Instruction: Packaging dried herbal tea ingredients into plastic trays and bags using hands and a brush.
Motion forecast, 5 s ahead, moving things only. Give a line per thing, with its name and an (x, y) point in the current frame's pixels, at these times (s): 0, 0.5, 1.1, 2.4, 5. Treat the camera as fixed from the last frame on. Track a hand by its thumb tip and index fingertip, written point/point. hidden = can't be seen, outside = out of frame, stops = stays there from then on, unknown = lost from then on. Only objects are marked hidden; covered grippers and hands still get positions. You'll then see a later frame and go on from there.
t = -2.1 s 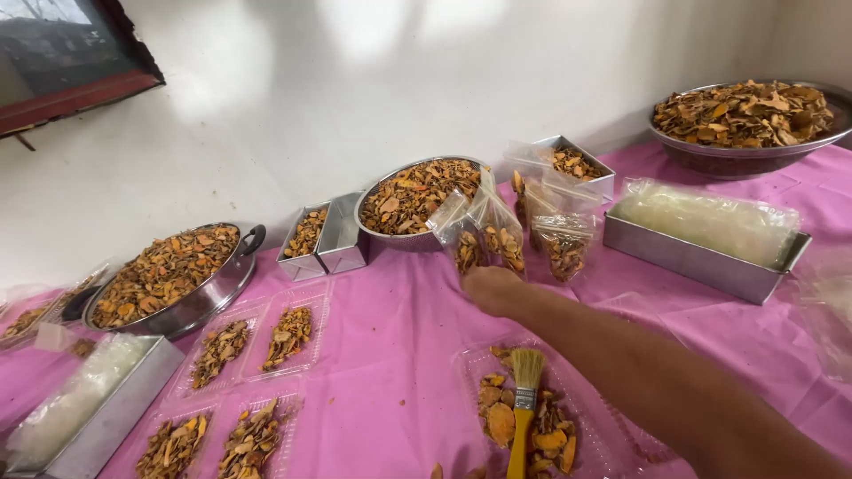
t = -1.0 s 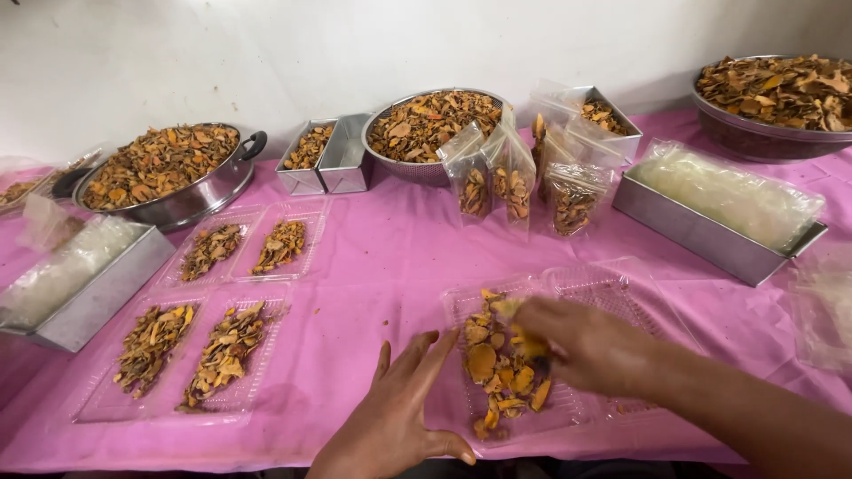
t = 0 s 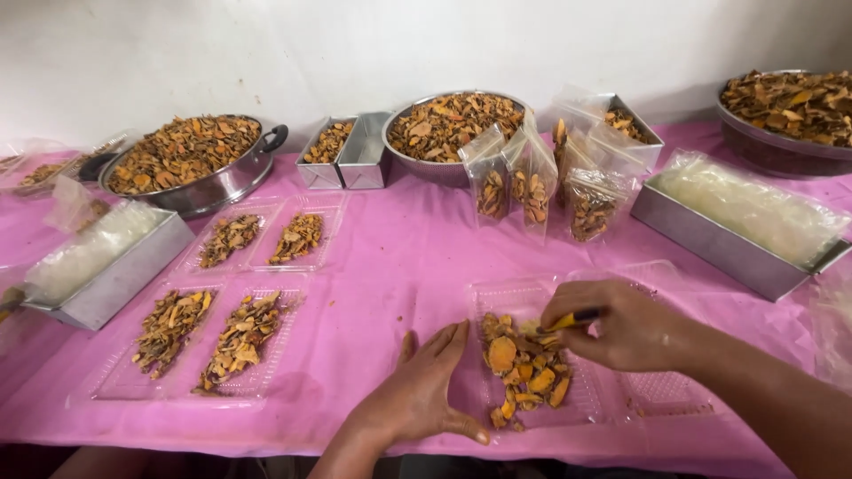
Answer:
yellow-handled brush: (564, 321) (554, 323) (575, 316) (601, 321) (673, 352)
large round dried herb slice: (502, 354) (526, 358) (527, 379) stops
pile of dried herb slices: (524, 367) (546, 373) (553, 373) stops
left hand: (494, 445)/(465, 320) (507, 425)/(484, 309) (497, 393)/(478, 297) (503, 331)/(512, 316) (489, 335)/(495, 305)
right hand: (561, 337)/(544, 332) (550, 333)/(535, 334) (576, 327)/(552, 329) (599, 339)/(580, 328) unknown

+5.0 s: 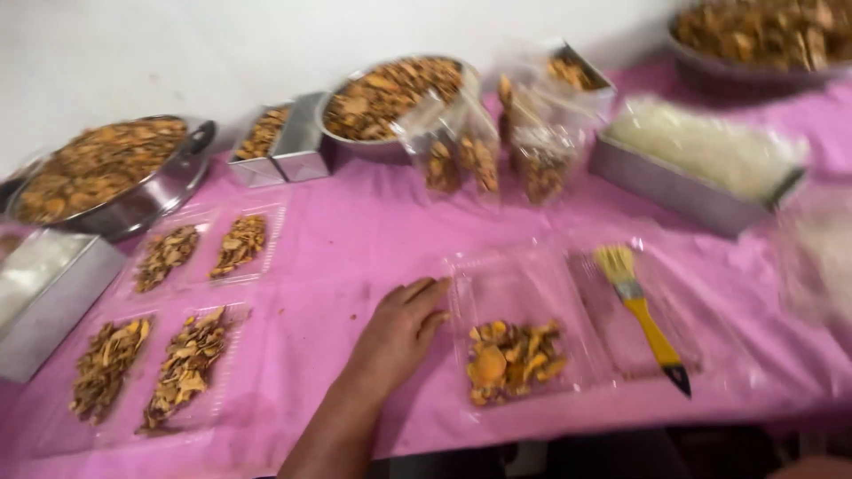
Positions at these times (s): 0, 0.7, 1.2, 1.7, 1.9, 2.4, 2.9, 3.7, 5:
yellow-handled brush: (642, 315) (642, 315) (642, 315) (642, 315) (642, 315) (634, 304) (689, 296) (657, 279) (710, 321)
large round dried herb slice: (487, 366) (487, 366) (487, 366) (487, 366) (487, 366) (497, 352) (500, 304) (496, 267) (497, 267)
left hand: (453, 315)/(456, 282) (449, 310)/(455, 278) (446, 305)/(451, 276) (451, 303)/(457, 274) (460, 310)/(477, 284) (483, 362)/(481, 366) (489, 296)/(507, 294) (481, 261)/(485, 257) (516, 316)/(531, 319)

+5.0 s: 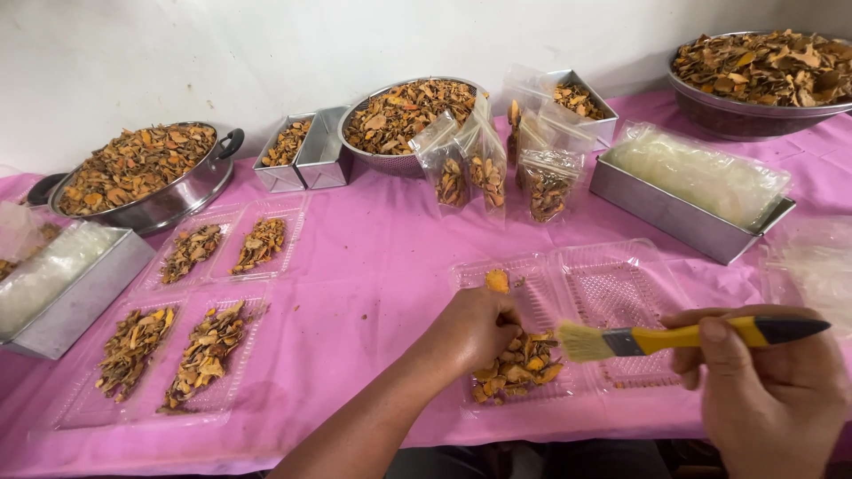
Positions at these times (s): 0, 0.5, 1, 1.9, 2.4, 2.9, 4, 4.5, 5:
yellow-handled brush: (682, 337) (637, 333) (694, 340) (621, 353) (659, 325) (682, 339) (635, 348) (669, 366) (662, 367)
left hand: (511, 329)/(525, 332) (508, 317)/(514, 317) (482, 276)/(487, 285) (506, 334)/(515, 344) (497, 305)/(498, 309) (457, 296)/(476, 307) (518, 327)/(523, 315) (471, 285)/(489, 285) (535, 365)/(508, 374)
right hand: (713, 315)/(712, 330) (674, 335)/(653, 317) (724, 327)/(716, 328) (662, 360)/(646, 335) (690, 319)/(670, 314) (723, 332)/(694, 321) (665, 356)/(646, 335) (701, 356)/(675, 340) (693, 358)/(671, 343)

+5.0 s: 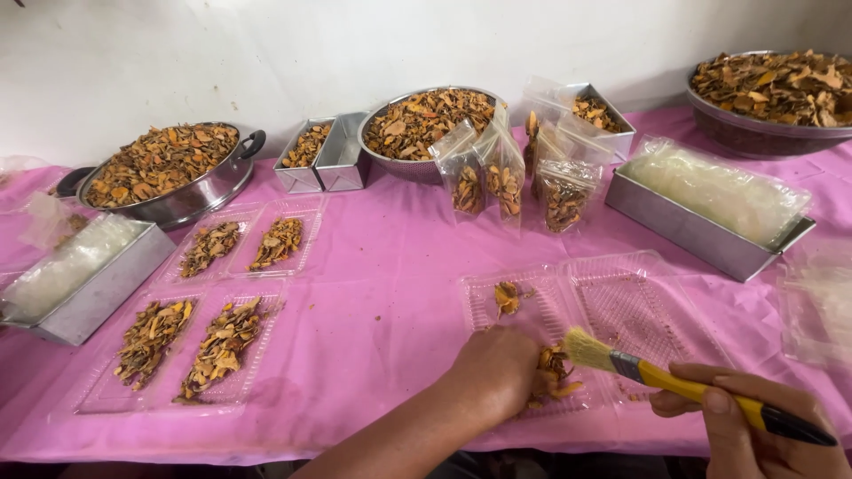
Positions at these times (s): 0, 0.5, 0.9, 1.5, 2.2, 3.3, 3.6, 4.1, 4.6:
yellow-handled brush: (682, 386) (689, 386) (698, 392) (697, 394) (689, 396) (629, 397) (646, 372) (711, 386) (722, 398)
left hand: (547, 379)/(519, 387) (478, 329)/(489, 333) (484, 337)/(504, 340) (494, 320)/(497, 319) (489, 350)/(522, 357) (516, 335)/(516, 337) (512, 330)/(520, 330) (483, 307)/(484, 307) (493, 374)/(517, 384)
right hand: (712, 379)/(689, 362) (718, 380)/(699, 368) (726, 386)/(706, 368) (727, 385)/(703, 366) (719, 390)/(707, 380) (658, 388)/(638, 376) (695, 370)/(678, 359) (758, 371)/(722, 368) (770, 384)/(731, 380)

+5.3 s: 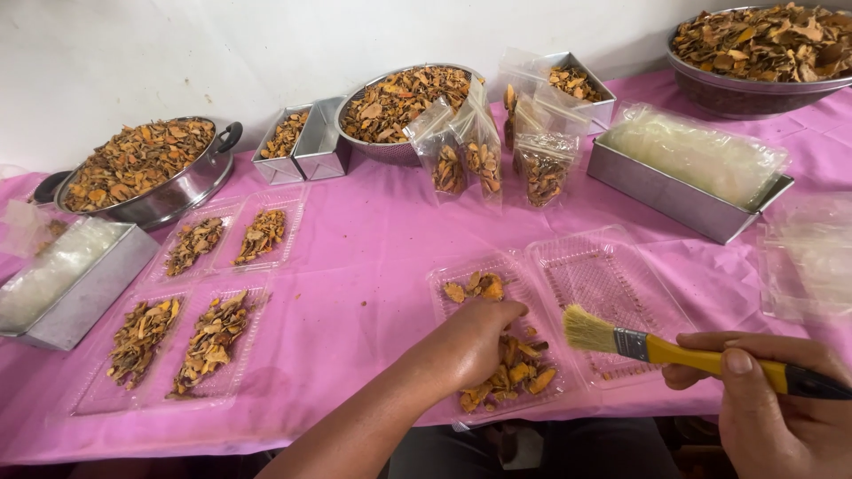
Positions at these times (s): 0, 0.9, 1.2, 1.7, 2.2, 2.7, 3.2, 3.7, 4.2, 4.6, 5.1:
yellow-handled brush: (692, 357) (674, 357) (671, 366) (678, 330) (638, 350) (657, 360) (618, 359) (671, 355) (692, 364) (660, 370) (667, 355)
left hand: (479, 345)/(524, 317) (481, 358)/(509, 355) (510, 356)/(511, 353) (523, 329)/(525, 330) (478, 262)/(483, 267) (494, 352)/(497, 356) (506, 336)/(518, 337) (483, 290)/(490, 300) (498, 331)/(514, 355) (532, 332)/(538, 341) (456, 287)/(473, 290)
right hand: (735, 349)/(699, 336) (703, 349)/(693, 346) (700, 353)/(677, 343) (698, 338)/(694, 335) (662, 344)/(656, 337) (686, 349)/(668, 344) (652, 366)/(651, 360) (700, 344)/(684, 335) (722, 354)/(706, 357) (695, 358)/(670, 344) (694, 347)/(679, 338)

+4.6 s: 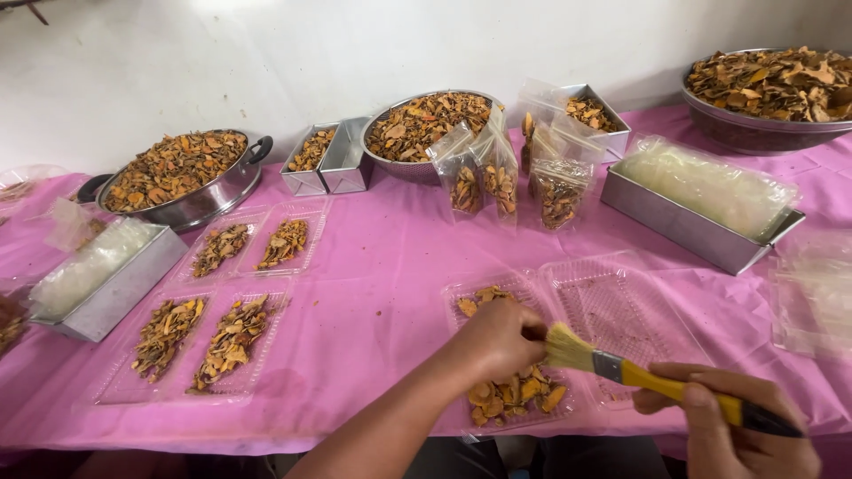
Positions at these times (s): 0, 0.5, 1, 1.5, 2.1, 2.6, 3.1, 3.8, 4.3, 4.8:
yellow-handled brush: (663, 385) (670, 371) (665, 383) (670, 387) (616, 412) (625, 410) (637, 376) (671, 391) stops
orange dried herb slice: hidden hidden hidden hidden (504, 367) (503, 310) (525, 327) (477, 304) stops
left hand: (540, 346)/(546, 356) (468, 301)/(484, 305) (467, 382)/(487, 351) (478, 394)/(491, 379) (497, 348)/(514, 324) (495, 335)/(510, 297) (506, 317)/(522, 287) (480, 367)/(477, 369) (465, 372)/(477, 378) (481, 356)/(496, 365)
right hand: (697, 374)/(673, 360) (696, 364)/(683, 355) (692, 380)/(680, 371) (696, 387)/(689, 380) (639, 421)/(634, 416) (649, 431)/(646, 421) (672, 368)/(656, 366) (701, 379)/(677, 372) (700, 380)/(676, 367) (701, 386)/(679, 373)

